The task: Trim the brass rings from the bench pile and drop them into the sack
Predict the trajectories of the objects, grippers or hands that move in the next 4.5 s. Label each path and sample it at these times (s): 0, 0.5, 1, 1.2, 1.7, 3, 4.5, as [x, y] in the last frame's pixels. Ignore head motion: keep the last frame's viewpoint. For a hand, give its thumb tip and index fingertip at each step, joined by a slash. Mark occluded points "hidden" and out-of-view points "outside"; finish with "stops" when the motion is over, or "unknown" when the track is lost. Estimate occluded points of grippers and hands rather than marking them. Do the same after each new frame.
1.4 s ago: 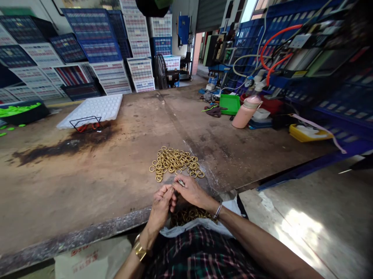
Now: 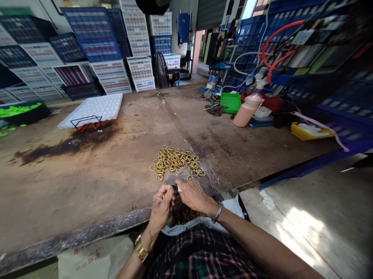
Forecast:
small white-handled snips: [177, 189] [177, 190] [177, 193] [188, 186] [191, 180] [180, 184] [183, 169]
brass ring: [173, 188] [172, 189] [173, 192] [179, 196] hidden hidden hidden
brass ring: [190, 178] [190, 178] [190, 178] hidden hidden [172, 191] hidden
left hand: [174, 188]/[173, 195] [174, 188]/[172, 197] [176, 196]/[174, 205] [176, 197]/[175, 205] [165, 190]/[168, 190] [172, 191]/[173, 196] [170, 188]/[170, 195]
right hand: [181, 190]/[178, 188] [181, 192]/[178, 190] [183, 192]/[180, 191] [192, 188]/[188, 183] [192, 182]/[191, 178] [174, 185]/[175, 191] [184, 172]/[182, 166]

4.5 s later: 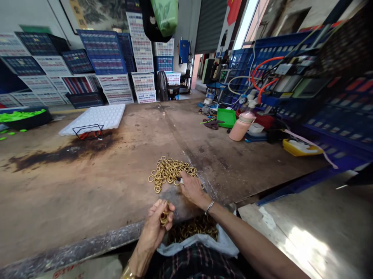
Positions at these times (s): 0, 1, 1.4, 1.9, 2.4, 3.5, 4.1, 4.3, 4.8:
small white-handled snips: [181, 181] [181, 197] [180, 194] [180, 197] [180, 193] [173, 204] [175, 175] [175, 175] [181, 185]
brass ring: [177, 182] [172, 199] [169, 198] [170, 202] [170, 200] [169, 202] [168, 203] [168, 205] hidden
left hand: [168, 200]/[168, 208] [171, 199]/[171, 201] [167, 200]/[169, 204] [169, 201]/[169, 205] [169, 202]/[170, 205] [170, 203]/[170, 211] [167, 202]/[166, 203] [167, 205]/[167, 200] [165, 197]/[165, 197]
right hand: [182, 184]/[180, 177] [173, 197]/[177, 203] [170, 194]/[171, 202] [173, 199]/[175, 204] [171, 195]/[171, 200] [176, 203]/[174, 202] [175, 177]/[176, 174] [176, 177]/[175, 175] [176, 185]/[175, 188]

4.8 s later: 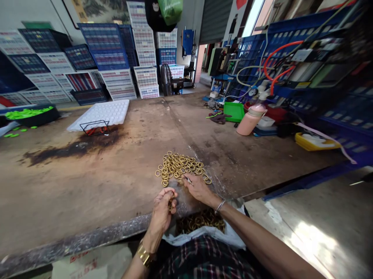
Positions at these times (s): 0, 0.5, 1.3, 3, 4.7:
small white-handled snips: [188, 180] [190, 180] [186, 186] [214, 232] [210, 182]
handful of brass rings: [170, 205] hidden hidden [193, 238] hidden
brass ring: [181, 181] [178, 184] [178, 192] hidden hidden
left hand: [174, 191]/[173, 191] [175, 189]/[173, 186] [178, 192]/[181, 197] [196, 225]/[194, 226] unknown
right hand: [184, 179]/[183, 183] [183, 181]/[182, 186] [180, 189]/[182, 194] [208, 232]/[207, 239] [210, 186]/[209, 181]

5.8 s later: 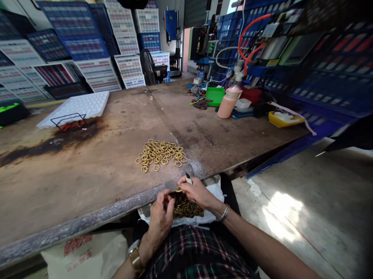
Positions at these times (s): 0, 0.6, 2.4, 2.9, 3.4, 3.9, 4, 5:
small white-handled snips: [189, 180] [184, 189] [187, 159] [182, 173] [178, 182] [179, 185] [174, 190] [184, 164]
brass ring: [184, 160] [184, 160] hidden [173, 179] [169, 186] [170, 185] [169, 185] [170, 190]
left hand: [172, 200]/[172, 191] [178, 195]/[178, 202] [174, 195]/[176, 192] [170, 187]/[169, 182] [170, 187]/[171, 192] [169, 187]/[171, 194] [169, 186]/[171, 194] [171, 189]/[173, 197]
right hand: [181, 185]/[180, 184] [177, 190]/[181, 198] [184, 160]/[186, 157] [177, 177]/[175, 178] [171, 183]/[175, 189] [175, 184]/[174, 189] [177, 191]/[173, 191] [184, 166]/[185, 163]

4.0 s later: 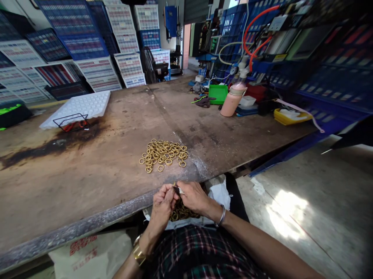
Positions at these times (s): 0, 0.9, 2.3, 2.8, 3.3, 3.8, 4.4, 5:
small white-handled snips: [179, 191] [188, 164] [179, 181] [177, 187] [176, 187] [174, 171] [172, 164] [174, 170]
brass ring: [182, 164] [182, 164] [171, 185] [172, 184] [172, 185] [172, 188] hidden hidden
small bunch of brass rings: hidden hidden hidden hidden hidden [167, 207] [156, 197] hidden
left hand: [174, 187]/[177, 194] [177, 190]/[180, 198] [172, 186]/[173, 193] [170, 185]/[172, 192] [171, 185]/[173, 193] [170, 190]/[172, 198] [158, 183]/[158, 186] [163, 176]/[164, 181]
right hand: [182, 191]/[178, 192] [189, 166]/[189, 163] [172, 181]/[173, 186] [180, 188]/[176, 188] [180, 188]/[176, 186] [177, 173]/[173, 168] [171, 165]/[169, 164] [167, 174]/[170, 179]

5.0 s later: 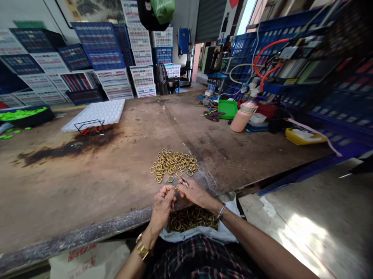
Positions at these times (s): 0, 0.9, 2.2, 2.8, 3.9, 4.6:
small white-handled snips: [185, 183] [181, 192] [179, 183] [180, 186] [176, 193] [182, 177]
brass ring: [170, 179] [170, 179] [171, 185] [172, 190] [173, 189] hidden
left hand: [175, 188]/[175, 193] [178, 189]/[177, 197] [168, 186]/[166, 188] [174, 188]/[174, 197] [173, 190]/[172, 195] [171, 189]/[170, 196]
right hand: [178, 186]/[181, 191] [183, 193]/[180, 193] [174, 182]/[173, 183] [175, 185]/[175, 190] [178, 193]/[176, 193] [182, 178]/[181, 172]

